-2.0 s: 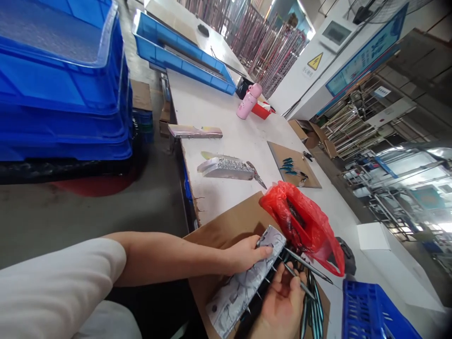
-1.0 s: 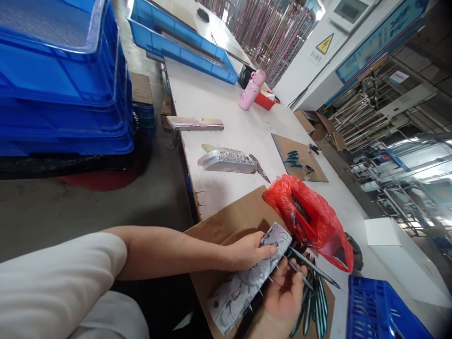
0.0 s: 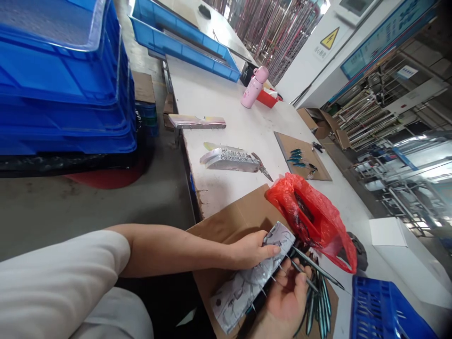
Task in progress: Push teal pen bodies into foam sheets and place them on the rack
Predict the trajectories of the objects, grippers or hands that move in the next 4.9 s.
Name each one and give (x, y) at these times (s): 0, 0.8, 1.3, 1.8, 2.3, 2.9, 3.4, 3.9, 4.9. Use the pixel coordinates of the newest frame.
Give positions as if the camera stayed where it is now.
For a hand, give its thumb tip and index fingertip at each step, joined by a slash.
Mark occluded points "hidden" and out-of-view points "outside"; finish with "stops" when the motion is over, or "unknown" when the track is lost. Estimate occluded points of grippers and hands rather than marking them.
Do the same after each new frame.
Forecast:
teal pen body: (318, 268) (315, 266) (316, 257) (316, 257) (316, 260) (317, 265) (317, 265) (317, 266) (317, 257)
teal pen body: (305, 277) (313, 282) (309, 271) (312, 273) (313, 277) (313, 283) (314, 283) (313, 283) (314, 274)
teal pen body: hidden hidden outside outside outside (297, 284) (299, 288) (300, 288) (310, 292)
right hand: (302, 273)/(307, 270) (300, 270)/(306, 266) (304, 279)/(304, 267) outside (310, 328)/(309, 309) (290, 278)/(292, 272) (291, 280)/(296, 275) (292, 282)/(297, 276) (297, 286)/(302, 276)

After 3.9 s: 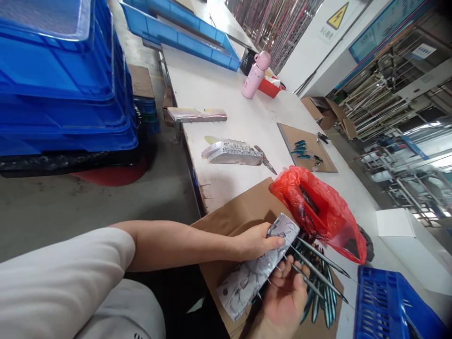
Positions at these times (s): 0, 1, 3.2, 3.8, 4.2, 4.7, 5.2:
teal pen body: (324, 258) (323, 250) stops
teal pen body: (307, 280) (317, 284) (316, 285) stops
teal pen body: hidden hidden (308, 317) (292, 280) (294, 287) (294, 287) (296, 291)
right hand: (298, 273)/(303, 268) (304, 278)/(308, 268) (307, 316)/(306, 305) (294, 285)/(298, 275) (295, 287)/(300, 279) stops

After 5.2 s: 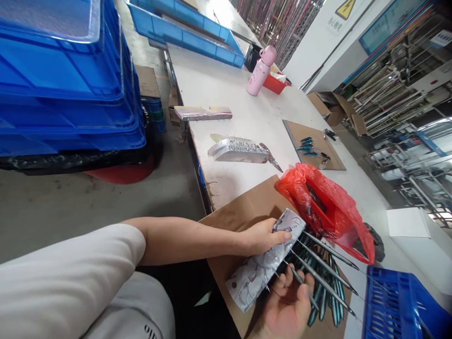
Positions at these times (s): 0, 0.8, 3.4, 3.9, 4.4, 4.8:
teal pen body: (326, 285) (325, 283) (323, 277) (323, 278) (322, 278) (320, 274)
teal pen body: (304, 288) (322, 295) (319, 292) (319, 291) (319, 292) (316, 290)
teal pen body: hidden hidden (300, 298) (300, 298) (302, 300) (310, 312)
right hand: (303, 284)/(309, 276) (305, 278)/(312, 272) (290, 295)/(294, 282) (293, 295)/(295, 282) (292, 294)/(294, 283) (291, 290)/(292, 289)

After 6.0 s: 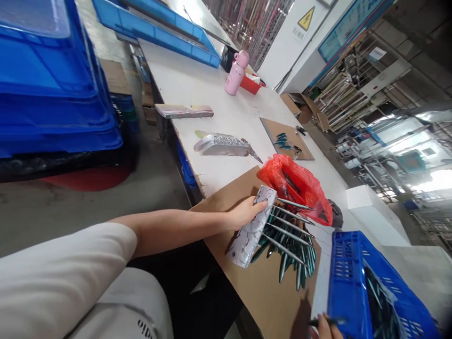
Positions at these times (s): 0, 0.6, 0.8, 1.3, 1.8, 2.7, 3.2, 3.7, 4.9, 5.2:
teal pen body: hidden hidden hidden hidden hidden hidden hidden (284, 298) (272, 280) (272, 281)

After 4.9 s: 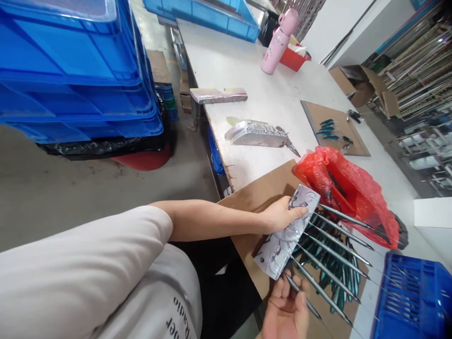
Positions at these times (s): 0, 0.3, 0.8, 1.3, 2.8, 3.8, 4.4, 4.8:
silver-coated foam block with pins: (287, 232) (287, 232) (287, 232) (287, 232) (289, 233) (288, 237) (290, 239) (292, 244)
teal pen body: (347, 218) (347, 219) (346, 219) (346, 219) (346, 220) (332, 197) (330, 197) (331, 202)
teal pen body: (345, 233) (346, 233) (346, 233) (345, 234) (345, 235) (334, 214) (333, 214) (335, 217)
teal pen body: (342, 245) (342, 246) (342, 246) (341, 246) (341, 248) (335, 227) (336, 228) (338, 230)
teal pen body: (338, 256) (339, 257) (338, 258) (338, 258) (337, 259) (336, 241) (338, 241) (340, 243)
teal pen body: (331, 276) (331, 277) (331, 276) (330, 277) (328, 277) (335, 261) (337, 261) (339, 264)
teal pen body: (323, 294) (324, 294) (324, 294) (322, 294) (320, 293) (334, 282) (336, 282) (341, 285)
teal pen body: (303, 297) (304, 298) (304, 299) (307, 306) (310, 306) (331, 303) (335, 302) (342, 311)
left hand: (308, 210)/(299, 208) (308, 210)/(298, 207) (308, 209)/(299, 208) (309, 211)/(299, 208) (308, 212)/(298, 208) (295, 209)/(291, 206) (295, 211)/(292, 208) (299, 226)/(295, 217)
right hand: (301, 290)/(303, 282) (301, 291)/(304, 283) (300, 291)/(304, 282) (299, 297)/(310, 288) (297, 289)/(303, 281) (287, 270)/(299, 267) (291, 276)/(307, 273) (296, 280)/(310, 277)

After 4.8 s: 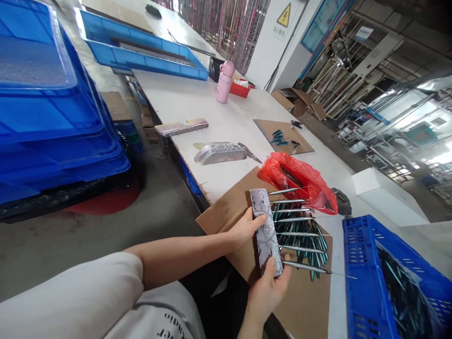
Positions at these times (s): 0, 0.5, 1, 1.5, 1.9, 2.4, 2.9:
silver-coated foam block with pins: (266, 233) (264, 234) (263, 238) (263, 237) (263, 236) (260, 238) (309, 268)
teal pen body: (284, 191) (280, 192) (277, 193) (278, 191) (279, 190) (275, 191) (355, 222)
teal pen body: (289, 202) (285, 202) (282, 202) (284, 202) (285, 201) (281, 200) (356, 237)
teal pen body: (293, 210) (289, 210) (287, 210) (289, 210) (290, 210) (286, 209) (359, 253)
teal pen body: (296, 219) (292, 220) (291, 220) (293, 220) (295, 220) (289, 218) (361, 269)
teal pen body: (299, 234) (296, 234) (297, 234) (298, 236) (299, 237) (295, 232) (371, 300)
teal pen body: (303, 250) (301, 249) (303, 251) (303, 252) (305, 253) (301, 250) (378, 335)
teal pen body: (307, 267) (305, 265) (308, 269) (308, 272) (308, 271) (303, 267) outside
left hand: (266, 216)/(264, 210) (272, 268)/(266, 226) (272, 270)/(266, 230) (271, 271)/(264, 228) (271, 271)/(265, 229) (269, 266)/(266, 231) (312, 314)/(309, 280)
right hand: (273, 259)/(286, 255) (275, 265)/(285, 257) (286, 280)/(289, 262) (295, 273)/(293, 268) (292, 273)/(290, 265) (301, 279)/(300, 262) outside/(322, 321)

